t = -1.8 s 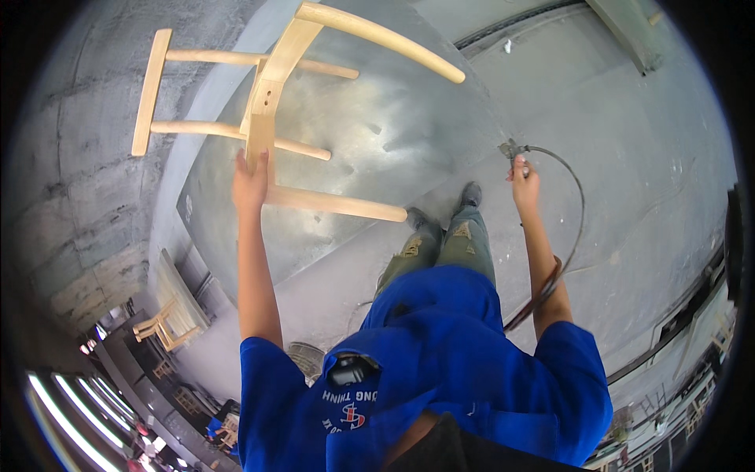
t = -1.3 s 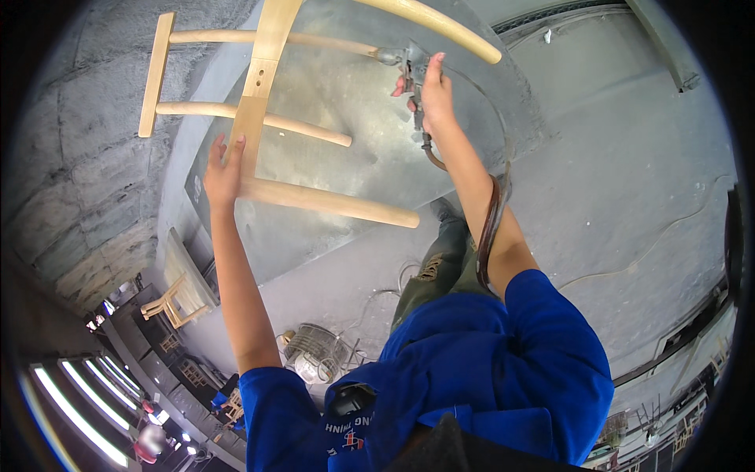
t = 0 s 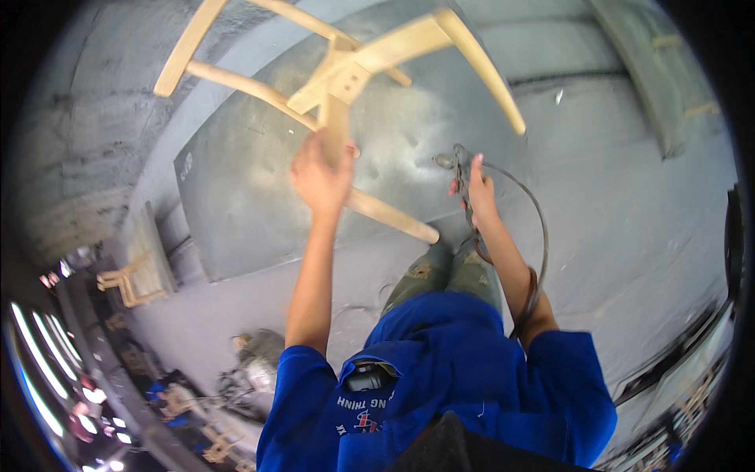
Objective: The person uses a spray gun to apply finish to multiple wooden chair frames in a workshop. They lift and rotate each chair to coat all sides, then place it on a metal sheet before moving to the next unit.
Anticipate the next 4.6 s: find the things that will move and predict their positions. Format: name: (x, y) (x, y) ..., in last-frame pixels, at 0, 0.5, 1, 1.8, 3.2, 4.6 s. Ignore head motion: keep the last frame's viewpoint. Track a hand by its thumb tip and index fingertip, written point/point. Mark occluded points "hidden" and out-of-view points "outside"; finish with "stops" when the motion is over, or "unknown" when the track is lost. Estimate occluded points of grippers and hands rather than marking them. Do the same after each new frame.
light wooden chair frame: (339, 78) (335, 104) (344, 101) (357, 93) stops
metal spray gun with hose: (461, 169) (256, 147) (262, 77) outside (84, 63) (472, 203)
left hand: (351, 145)/(325, 132) (394, 179)/(381, 171) (396, 178)/(388, 170) (371, 180)/(349, 168) (312, 277)/(317, 279) (322, 283)/(324, 284)
right hand: (477, 154)/(455, 172) (280, 195)/(274, 124) (281, 132)/(283, 56) outside (81, 99)/(108, 32) (467, 218)/(484, 204)

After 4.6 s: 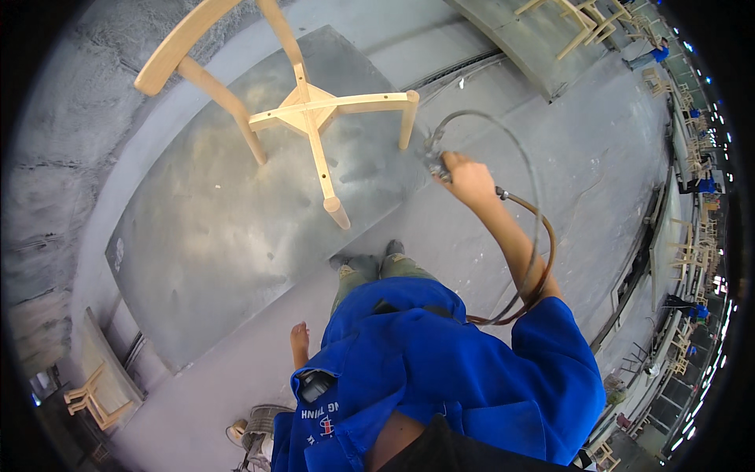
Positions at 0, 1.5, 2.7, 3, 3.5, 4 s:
light wooden chair frame: (306, 109) (306, 109) (239, 197) (253, 196) (248, 189) (243, 191)
metal spray gun with hose: (435, 163) (437, 229) (407, 217) (382, 139) (463, 156) (475, 234)
left hand: (303, 320)/(304, 322) (289, 304)/(286, 305) (119, 276)/(117, 260) (130, 318)/(125, 302) (98, 271)/(104, 258) (94, 259)/(105, 244)
right hand: (437, 175)/(445, 161) (439, 218)/(434, 229) (424, 222)/(404, 227) (402, 128)/(377, 149) (491, 150)/(446, 161) (495, 228)/(465, 234)

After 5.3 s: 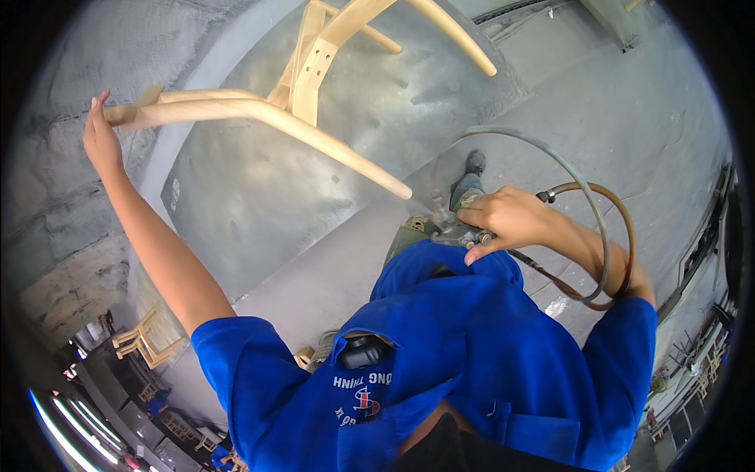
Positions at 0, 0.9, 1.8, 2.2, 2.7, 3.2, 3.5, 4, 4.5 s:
light wooden chair frame: (307, 73) (298, 68) (346, 42) stops
metal spray gun with hose: (457, 231) (431, 219) (610, 103) (647, 91) (620, 89) (601, 126) (585, 150) (539, 160) (442, 148)
left hand: (95, 103)/(106, 90) (104, 111)/(107, 107) outside (320, 158)/(322, 152) (388, 274)/(390, 277) (371, 325)/(373, 326) (357, 344)/(360, 345) (333, 348)/(337, 349) (316, 359)/(321, 361)
right hand: (470, 264)/(472, 220) (465, 274)/(450, 195) (649, 141)/(596, 101) (688, 109)/(628, 77) (667, 113)/(600, 80) (639, 156)/(580, 124) (623, 167)/(565, 151) (573, 157)/(525, 154) (468, 131)/(432, 145)

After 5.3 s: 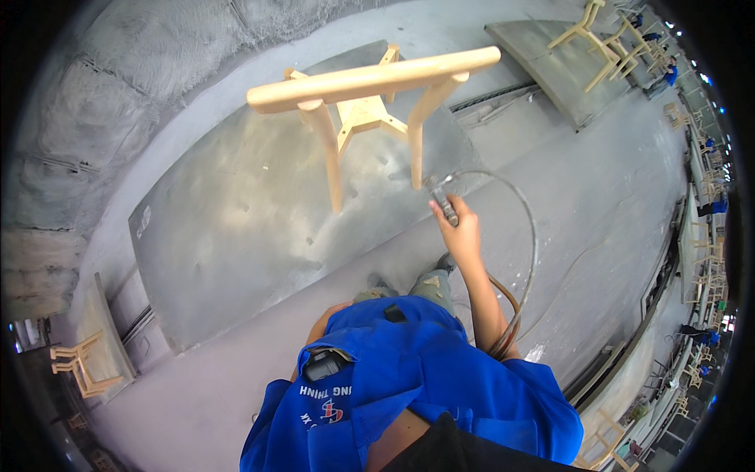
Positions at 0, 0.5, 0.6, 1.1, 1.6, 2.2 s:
metal spray gun with hose: (441, 198) (323, 175) (320, 185) (505, 185) (551, 233) (576, 201)
left hand: (320, 342)/(323, 345) (354, 297)/(355, 296) (353, 295)/(355, 293) (356, 302)/(353, 300) (356, 267)/(356, 269) (392, 264)/(390, 264)
right hand: (430, 205)/(445, 198) (351, 218)/(325, 160) (340, 221)/(319, 169) (471, 235)/(500, 194) (539, 266)/(563, 224) (570, 219)/(581, 203)

